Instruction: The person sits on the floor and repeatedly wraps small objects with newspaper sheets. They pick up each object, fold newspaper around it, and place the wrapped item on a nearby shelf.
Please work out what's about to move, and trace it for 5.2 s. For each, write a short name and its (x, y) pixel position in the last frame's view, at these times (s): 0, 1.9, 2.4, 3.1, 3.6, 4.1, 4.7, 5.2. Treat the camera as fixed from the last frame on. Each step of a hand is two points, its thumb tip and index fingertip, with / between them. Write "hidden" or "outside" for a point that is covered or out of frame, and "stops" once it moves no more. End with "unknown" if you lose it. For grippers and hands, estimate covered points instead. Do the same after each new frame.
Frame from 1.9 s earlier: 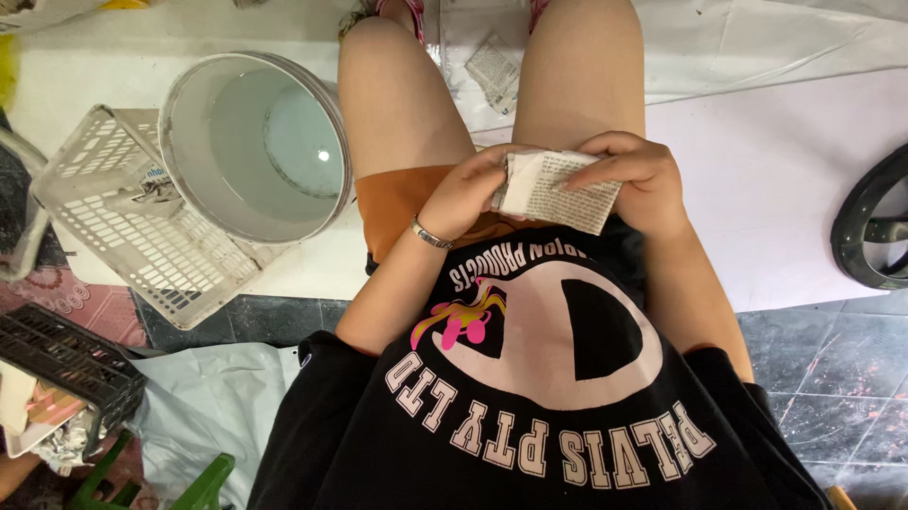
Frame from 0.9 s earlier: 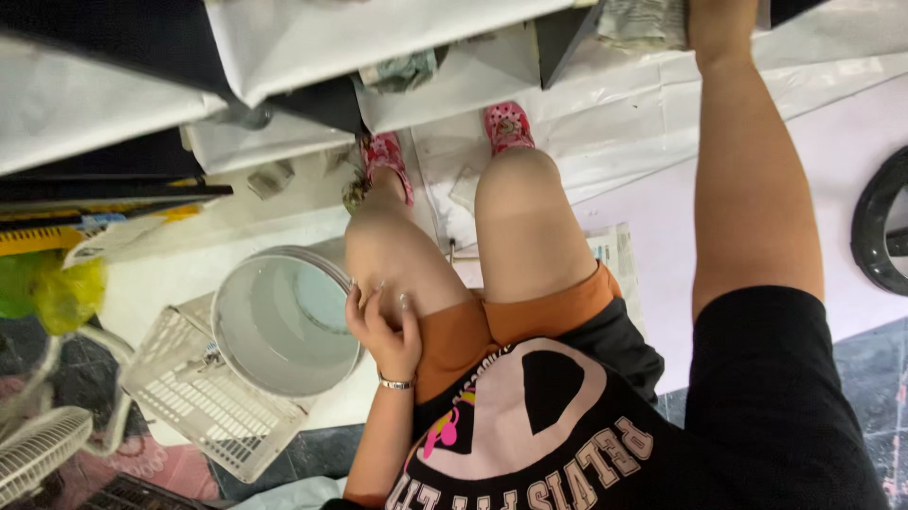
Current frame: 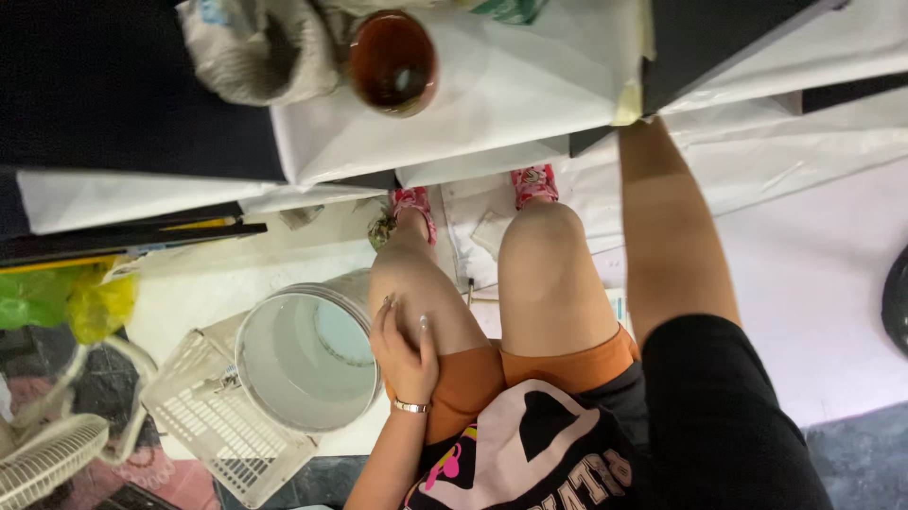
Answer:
right hand: (602, 64)/(607, 61) (493, 247)/(488, 225) (485, 303)/(467, 262) (498, 297)/(487, 259) (520, 292)/(504, 249) (505, 310)/(492, 263) (513, 293)/(490, 254) (499, 292)/(477, 261)

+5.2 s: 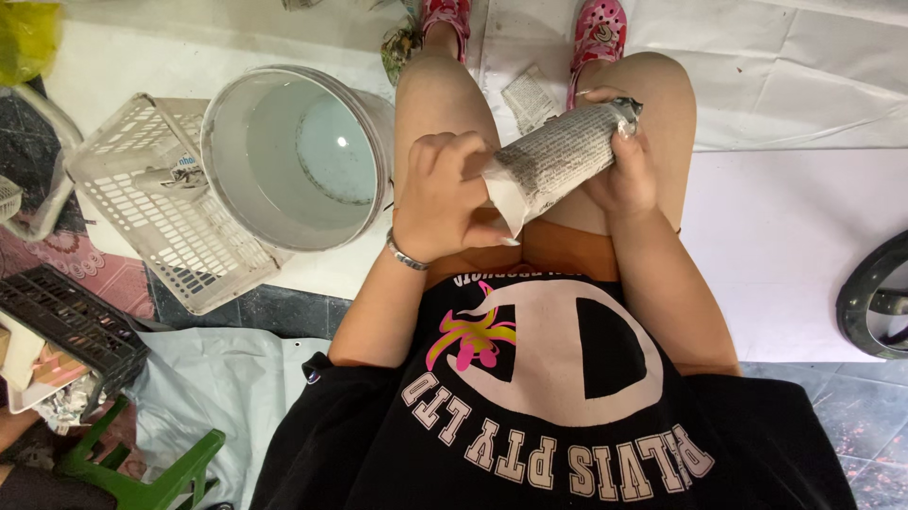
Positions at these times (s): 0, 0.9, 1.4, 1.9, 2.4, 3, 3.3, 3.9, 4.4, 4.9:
newspaper sheet with blue headline and photos: (559, 159) (573, 177) (573, 161) (596, 140) (508, 172) (480, 139) (497, 149) (514, 155) (455, 147) (454, 147)
left hand: (517, 241)/(498, 182) (510, 239)/(514, 225) (542, 225)/(524, 201) (520, 196)/(485, 152) (556, 207)/(553, 183) (476, 153)/(519, 132) (463, 153)/(522, 132) (474, 149)/(530, 132) (430, 157)/(454, 124) (464, 177)/(462, 144)
right hand: (623, 134)/(593, 95) (634, 116)/(586, 109) (643, 106)/(594, 101) (670, 105)/(613, 90) (594, 179)/(550, 172) (522, 203)/(555, 154) (522, 223)/(563, 147) (569, 190)/(567, 156) (556, 180)/(579, 123) (545, 200)/(555, 131)

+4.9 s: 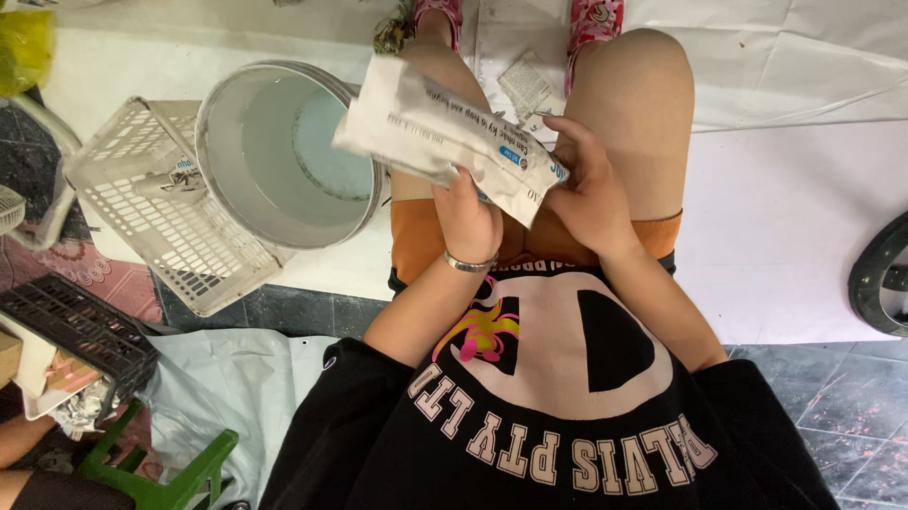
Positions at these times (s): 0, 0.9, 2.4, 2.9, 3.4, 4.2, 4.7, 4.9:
newspaper sheet with blue headline and photos: (448, 142) (546, 135) (595, 104) (658, 106) (621, 143) (613, 175) (620, 146) (613, 147)
left hand: (460, 172)/(457, 138) (492, 168)/(511, 140) unknown
right hand: (543, 192)/(551, 121) (634, 156)/(631, 187) (721, 111)/(691, 75) (683, 154)/(659, 139) (694, 231)/(728, 195) (668, 252)/(661, 241) (668, 203)/(674, 166) (661, 165)/(684, 146)

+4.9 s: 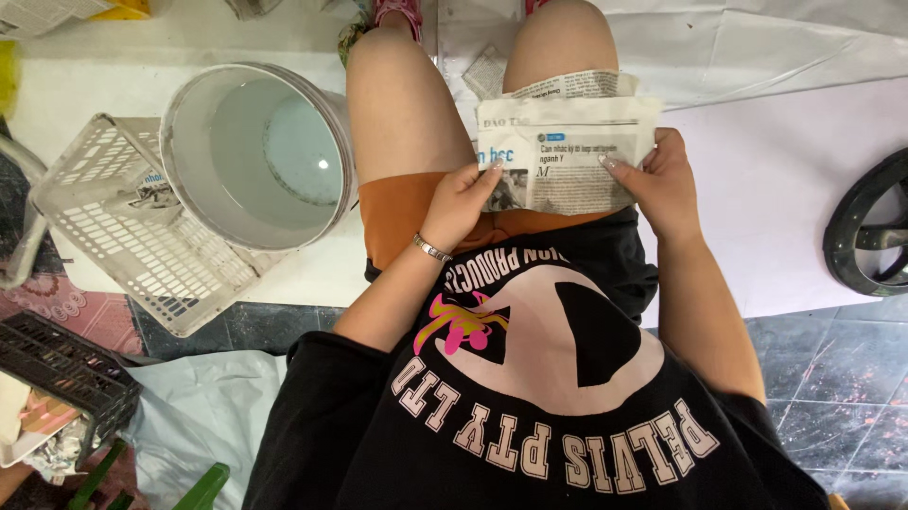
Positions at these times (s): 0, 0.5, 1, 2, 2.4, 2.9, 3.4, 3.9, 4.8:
newspaper sheet with blue headline and photos: (565, 149) (565, 144) (564, 160) (560, 152) (592, 151) (591, 139) (594, 153) (588, 153) (579, 122)
left hand: (499, 171)/(507, 180) (492, 159)/(500, 163) (502, 165)/(491, 143) (599, 238)/(616, 186) (569, 224)/(591, 229) (549, 227)/(593, 198) (546, 217)/(582, 198) (533, 213)/(566, 202) (538, 105)/(520, 132)
right hand: (611, 161)/(630, 141) (635, 156)/(629, 149) (629, 151)/(640, 159) (640, 158)/(663, 135) (709, 140)/(721, 105) (659, 157)/(624, 147) (642, 169)/(618, 157) (609, 208)/(610, 172) (615, 118)/(628, 141)

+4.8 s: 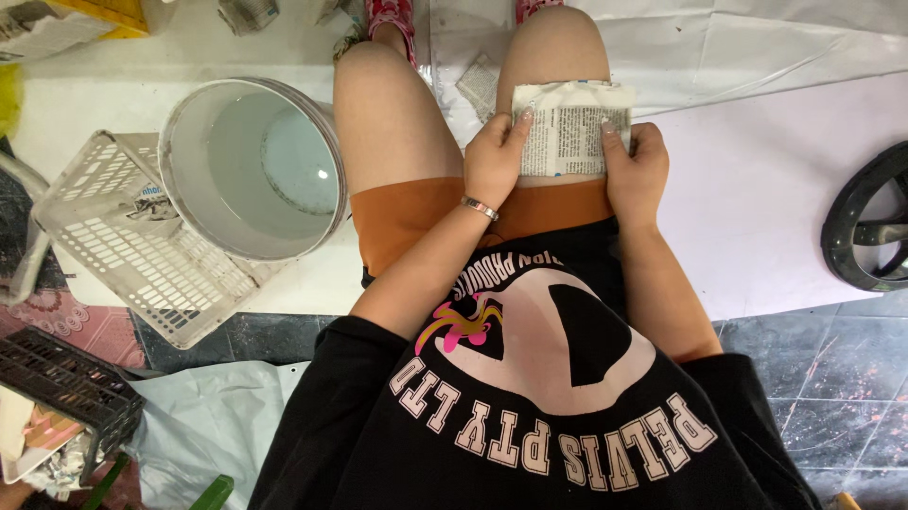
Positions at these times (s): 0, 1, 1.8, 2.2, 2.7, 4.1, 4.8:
newspaper sheet with blue headline and photos: (572, 130) (611, 91) hidden hidden hidden hidden hidden
left hand: (531, 115)/(515, 141) (568, 147)/(561, 116) (598, 181)/(606, 171) (599, 162)/(614, 160) (592, 153)/(609, 155) unknown
right hand: (608, 126)/(622, 147) (609, 145)/(592, 134) outside outside outside (545, 141)/(543, 107) (549, 138)/(547, 111)

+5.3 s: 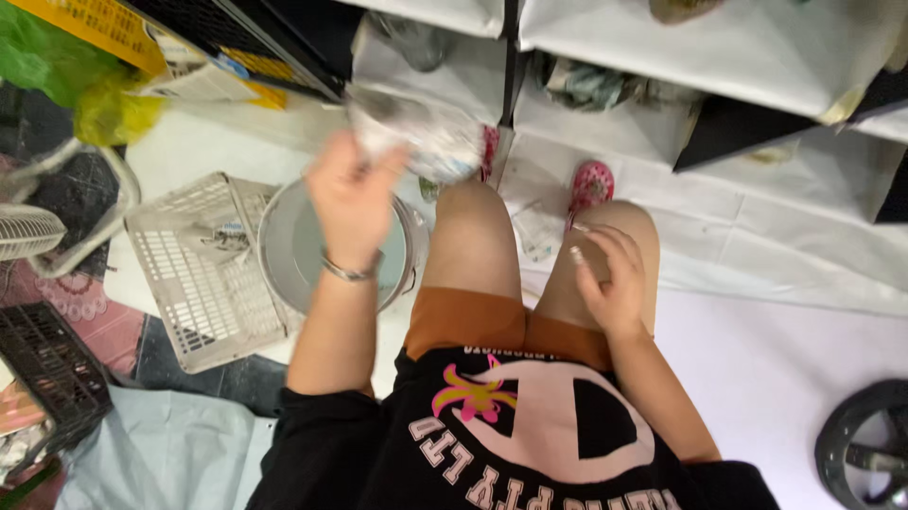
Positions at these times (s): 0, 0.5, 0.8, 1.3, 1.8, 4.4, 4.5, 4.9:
crumpled newspaper wrapper with blue lettering: (418, 137) (554, 261) (576, 263) (599, 277) (592, 316) (614, 266) (606, 271) (614, 329)
left hand: (402, 150)/(391, 145) (536, 237)/(545, 256) (544, 271)/(523, 276) (540, 299)/(535, 305) (558, 300)/(556, 295) unknown
right hand: (578, 256)/(585, 230) (584, 281)/(572, 236) (609, 266)/(601, 253) (638, 260)/(624, 252) (587, 274)/(570, 263) (608, 277)/(595, 289) (604, 289)/(593, 303) (601, 338)/(596, 318)

